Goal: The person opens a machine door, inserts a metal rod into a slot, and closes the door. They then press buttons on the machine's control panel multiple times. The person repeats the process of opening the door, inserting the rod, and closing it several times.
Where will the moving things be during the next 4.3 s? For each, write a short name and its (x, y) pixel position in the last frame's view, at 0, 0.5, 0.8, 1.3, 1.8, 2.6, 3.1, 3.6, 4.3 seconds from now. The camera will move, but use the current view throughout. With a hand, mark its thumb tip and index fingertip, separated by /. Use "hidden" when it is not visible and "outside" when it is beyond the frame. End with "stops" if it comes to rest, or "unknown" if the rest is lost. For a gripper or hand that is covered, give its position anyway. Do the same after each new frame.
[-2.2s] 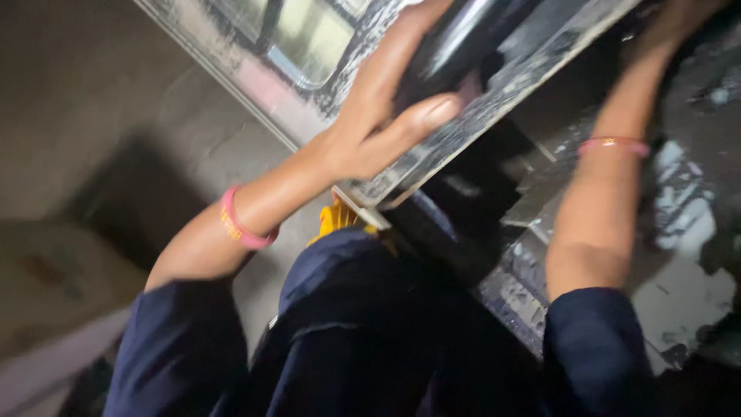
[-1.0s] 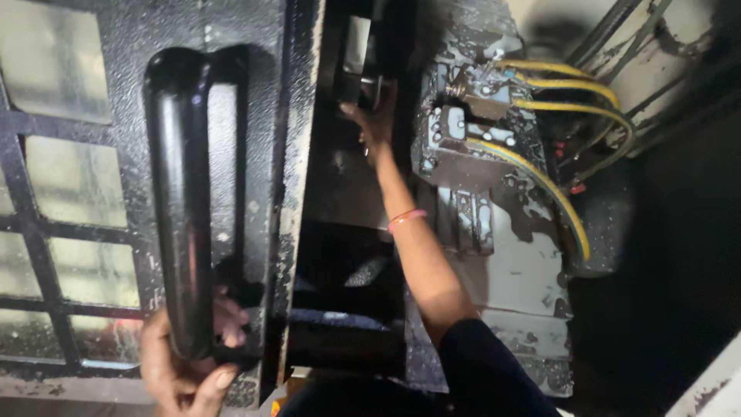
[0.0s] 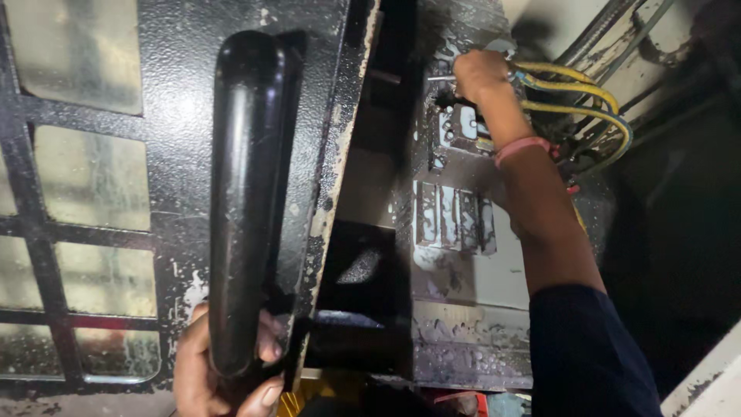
black sliding machine door with grid window: (150, 208) (139, 201) (120, 197) (112, 216) (276, 239) (449, 325) (495, 369) outside outside
shiny machined metal rod: (449, 79) (442, 74) (438, 46) (552, 70) (637, 326) outside outside outside outside
left hand: (283, 374)/(248, 319) (268, 365)/(222, 298) (257, 353)/(215, 289) (259, 277)/(224, 236) (407, 219)/(380, 179) (598, 311)/(641, 248) (669, 339)/(705, 273) unknown
right hand: (458, 89)/(464, 76) (450, 83)/(455, 70) (434, 63)/(439, 52) (543, 73)/(559, 69) (649, 327)/(669, 323) outside outside outside outside

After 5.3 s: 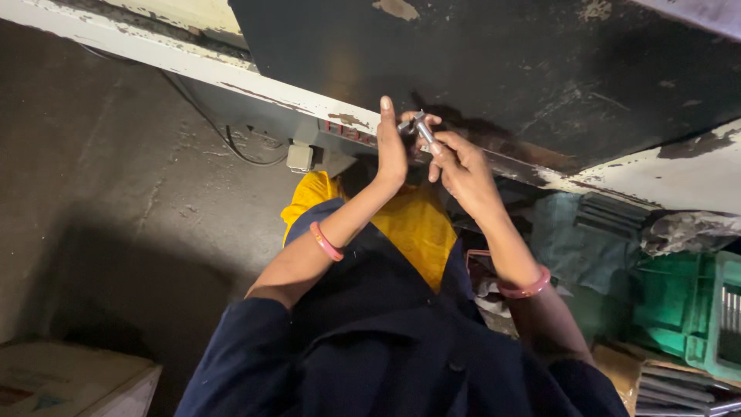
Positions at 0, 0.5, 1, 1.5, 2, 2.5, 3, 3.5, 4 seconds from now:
shiny machined metal rod: (427, 136) (418, 136) (550, 135) (649, 282) outside (728, 308) hidden hidden hidden
small slotted metal gauge: (409, 126) (413, 128) (438, 136) (519, 234) (575, 267) stops
left hand: (381, 102)/(430, 123) (384, 104)/(425, 122) (419, 105)/(442, 133) (521, 198)/(539, 230) (560, 237)/(547, 245) (430, 174)/(433, 187) (418, 146)/(423, 148) (546, 23)/(548, 10) outside
right hand: (435, 144)/(423, 143) (423, 145)/(416, 145) (549, 160)/(528, 153) (646, 293)/(651, 295) outside (727, 309)/(737, 302) (737, 313)/outside outside outside

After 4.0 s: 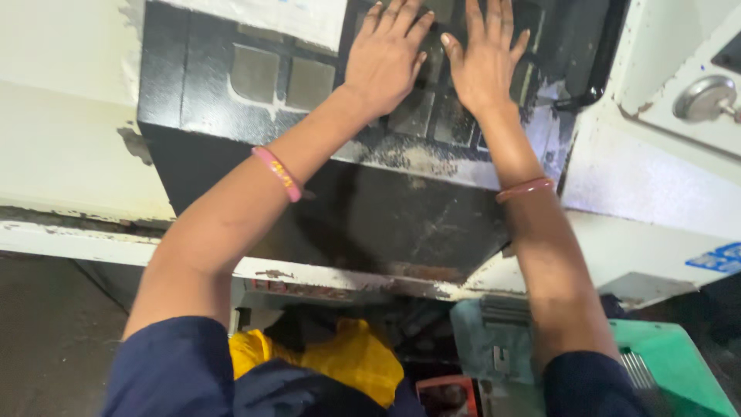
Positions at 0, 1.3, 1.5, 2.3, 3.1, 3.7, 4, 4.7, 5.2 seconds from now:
left hand: (428, 54)/(432, 9) (433, 14)/outside (431, 17)/outside (432, 18)/outside (433, 17)/outside (431, 19)/outside (432, 20)/outside stops

